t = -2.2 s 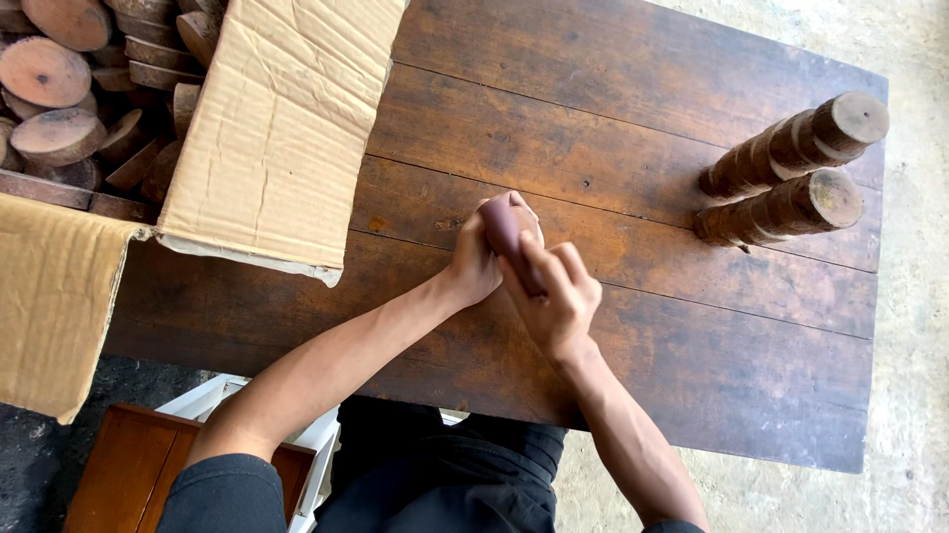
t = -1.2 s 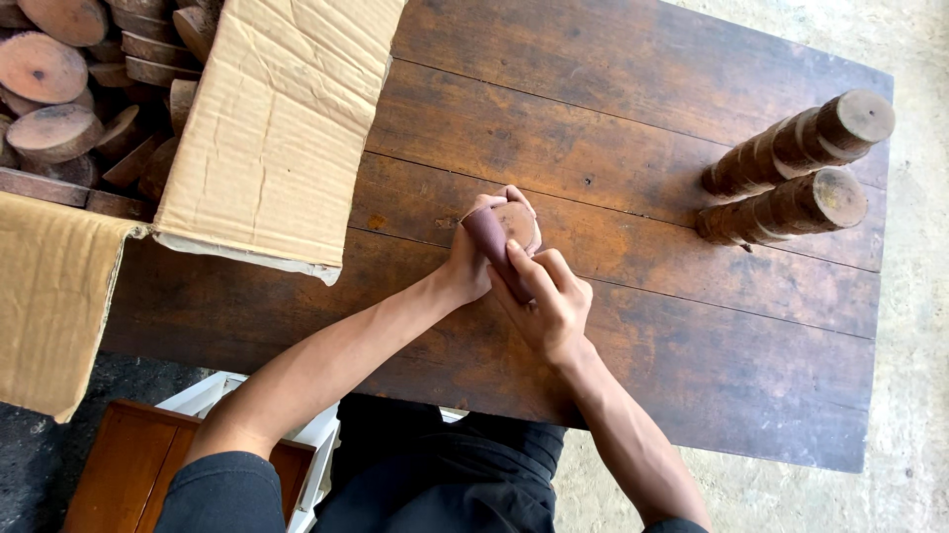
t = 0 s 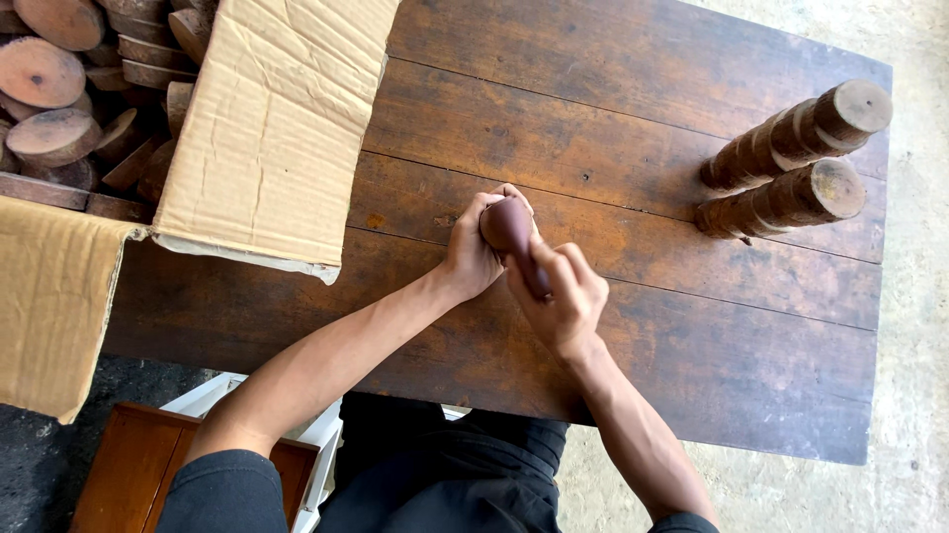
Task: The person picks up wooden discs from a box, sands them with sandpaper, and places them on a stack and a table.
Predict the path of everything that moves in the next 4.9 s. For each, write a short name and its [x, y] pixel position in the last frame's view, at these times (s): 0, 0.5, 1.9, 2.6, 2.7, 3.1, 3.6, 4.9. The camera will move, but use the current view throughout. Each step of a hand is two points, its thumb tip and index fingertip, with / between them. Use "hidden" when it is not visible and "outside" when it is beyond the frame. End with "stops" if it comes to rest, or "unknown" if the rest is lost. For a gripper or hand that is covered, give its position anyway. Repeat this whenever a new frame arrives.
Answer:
rolled maroon sandpaper: [520, 246] [514, 247] [502, 251] [539, 229] [533, 234] [537, 228] [540, 227] [499, 247]
left hand: [504, 196]/[520, 203] [506, 195]/[523, 204] [503, 196]/[523, 204] [505, 191]/[507, 211] [503, 194]/[513, 207] [504, 195]/[515, 204] [505, 195]/[513, 207] [518, 207]/[534, 231]
right hand: [517, 257]/[534, 238] [512, 257]/[531, 242] [504, 260]/[521, 244] [528, 241]/[544, 224] [526, 242]/[543, 223] [527, 239]/[546, 221] [529, 236]/[549, 223] [490, 261]/[510, 244]

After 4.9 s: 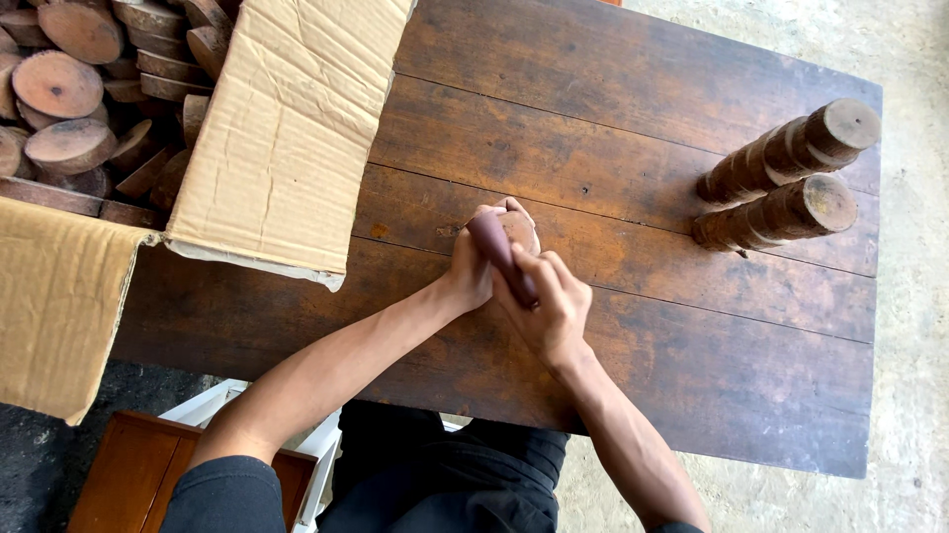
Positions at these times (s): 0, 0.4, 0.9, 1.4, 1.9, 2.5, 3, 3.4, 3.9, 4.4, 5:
rolled maroon sandpaper: [500, 256] [495, 257] [495, 258] [509, 247] [531, 235] [516, 244] [503, 251] [526, 239] [526, 242] [511, 250] [499, 257]
left hand: [518, 218]/[534, 240] [507, 212]/[528, 233] [506, 214]/[522, 231] [501, 207]/[522, 227] [501, 221]/[517, 230] [503, 205]/[513, 222] [501, 211]/[521, 225] [502, 216]/[509, 229] [503, 209]/[507, 226] [502, 203]/[514, 221] [518, 220]/[515, 236]
right hand: [491, 270]/[511, 253] [497, 266]/[515, 250] [491, 269]/[510, 249] [502, 263]/[519, 246] [515, 250]/[534, 234] [512, 255]/[529, 241] [499, 259]/[520, 241] [517, 248]/[538, 231] [520, 249]/[539, 233] [507, 259]/[526, 239] [499, 269]/[514, 246]

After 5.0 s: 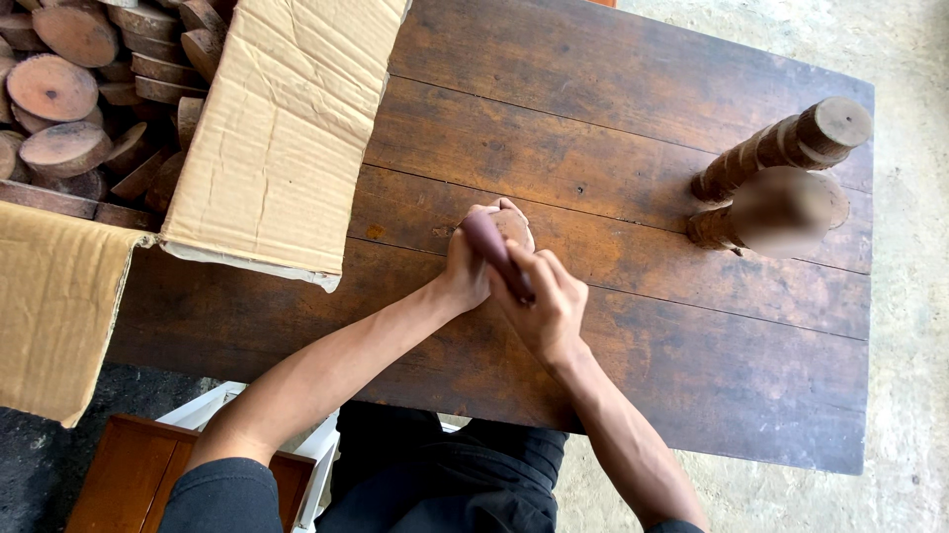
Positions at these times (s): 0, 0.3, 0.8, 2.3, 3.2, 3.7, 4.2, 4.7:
rolled maroon sandpaper: [495, 256] [513, 248] [505, 253] [567, 217] [552, 209] [567, 247] [542, 220] [530, 222]
wooden disc: [509, 232] [496, 233] [512, 230] [535, 212] [847, 192] [838, 191] stops
left hand: [514, 219]/[511, 236] [503, 201]/[499, 224] [499, 204]/[509, 219] [555, 235]/[549, 186] [862, 239]/[873, 200] [890, 144]/[889, 109] outside [66, 105]/[13, 82]
right hand: [496, 268]/[510, 245] [509, 257]/[525, 240] [503, 262]/[523, 246] [554, 227]/[574, 211] [565, 230]/[580, 225] [557, 242]/[573, 242] [533, 227]/[546, 214] [525, 228]/[536, 223]

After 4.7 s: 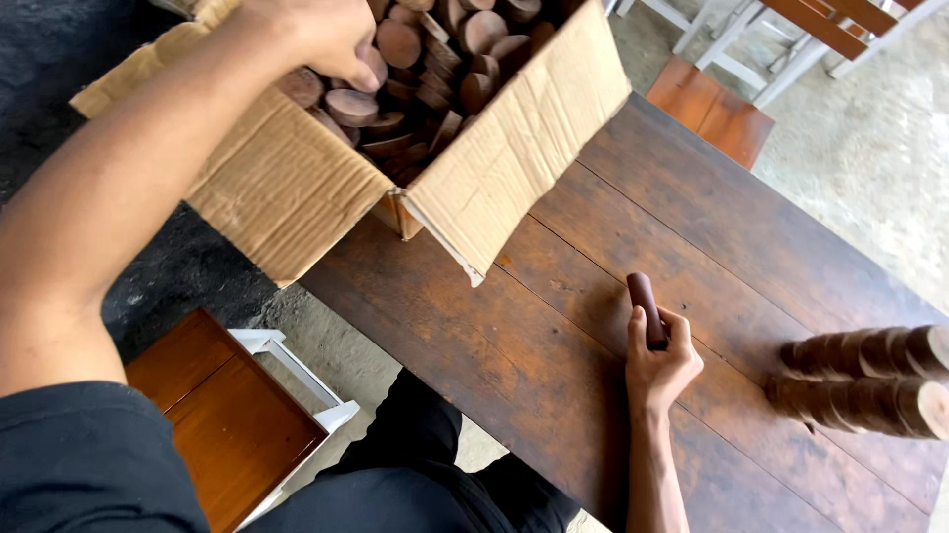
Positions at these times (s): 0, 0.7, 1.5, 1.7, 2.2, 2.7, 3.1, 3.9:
rolled maroon sandpaper: [647, 309] [649, 308] [666, 309] [702, 315] [678, 319] [626, 320] [643, 319] [666, 313]
wooden disc: [351, 107] [369, 88] [581, 292] [631, 276] [631, 302] [637, 303] [628, 297] [623, 301]
left hand: [375, 85]/[353, 59] [417, 99]/[410, 93] [611, 259]/[629, 296] [649, 246]/[668, 282] [647, 279]/[658, 294] [638, 278]/[651, 305] [643, 277]/[652, 302] [639, 278]/[638, 295]
right hand: [641, 312]/[650, 313] [643, 312]/[653, 313] [664, 313]/[676, 311] [699, 318]/[711, 315] [684, 332]/[695, 322] [621, 329]/[641, 325] [634, 325]/[654, 324] [652, 319]/[669, 319]

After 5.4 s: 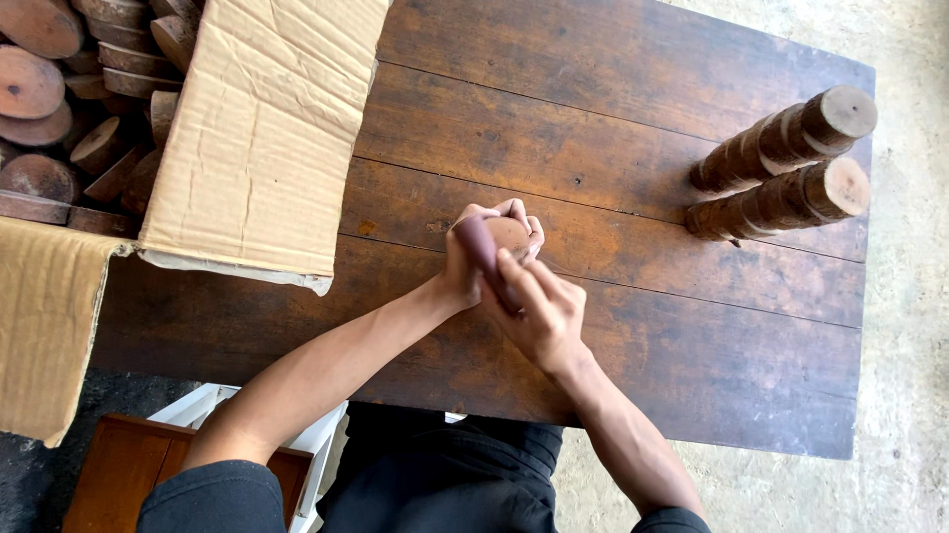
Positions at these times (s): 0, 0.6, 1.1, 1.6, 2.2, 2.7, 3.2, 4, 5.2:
rolled maroon sandpaper: [488, 264] [487, 262] [493, 259] [525, 244] [526, 243] [525, 246] [507, 259] [533, 248] [488, 272]
wooden disc: [506, 238] [504, 239] [507, 236] [492, 238] [491, 238] [488, 234] [487, 233] [490, 233] [495, 232]
right hand: [494, 273]/[508, 253] [491, 276]/[502, 253] [494, 273]/[505, 251] [509, 261]/[523, 239] [519, 256]/[535, 236] [520, 257]/[534, 241] [504, 271]/[518, 257] [521, 263]/[534, 253] [492, 283]/[503, 267]

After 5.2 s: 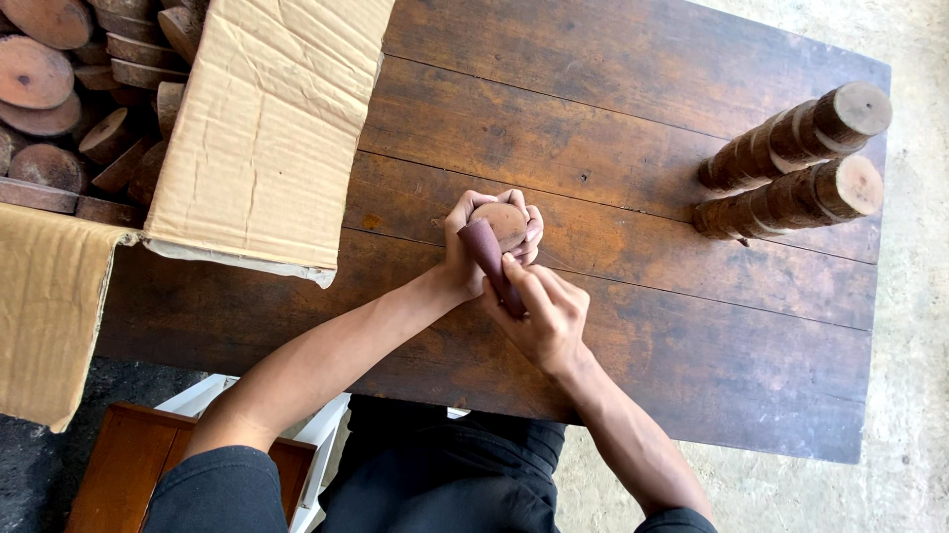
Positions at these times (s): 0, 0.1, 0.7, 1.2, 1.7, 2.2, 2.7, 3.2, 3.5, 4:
rolled maroon sandpaper: [492, 266] [519, 251] [539, 238] [539, 238] [537, 238] [527, 238] [531, 236] [523, 237] [521, 237] [535, 229]
right hand: [497, 278]/[508, 262] [512, 268]/[523, 253] [526, 251]/[542, 239] [527, 250]/[545, 236] [525, 249]/[542, 233] [517, 252]/[534, 235] [519, 246]/[539, 230] [513, 249]/[532, 234] [505, 256]/[522, 235] [515, 247]/[535, 233]

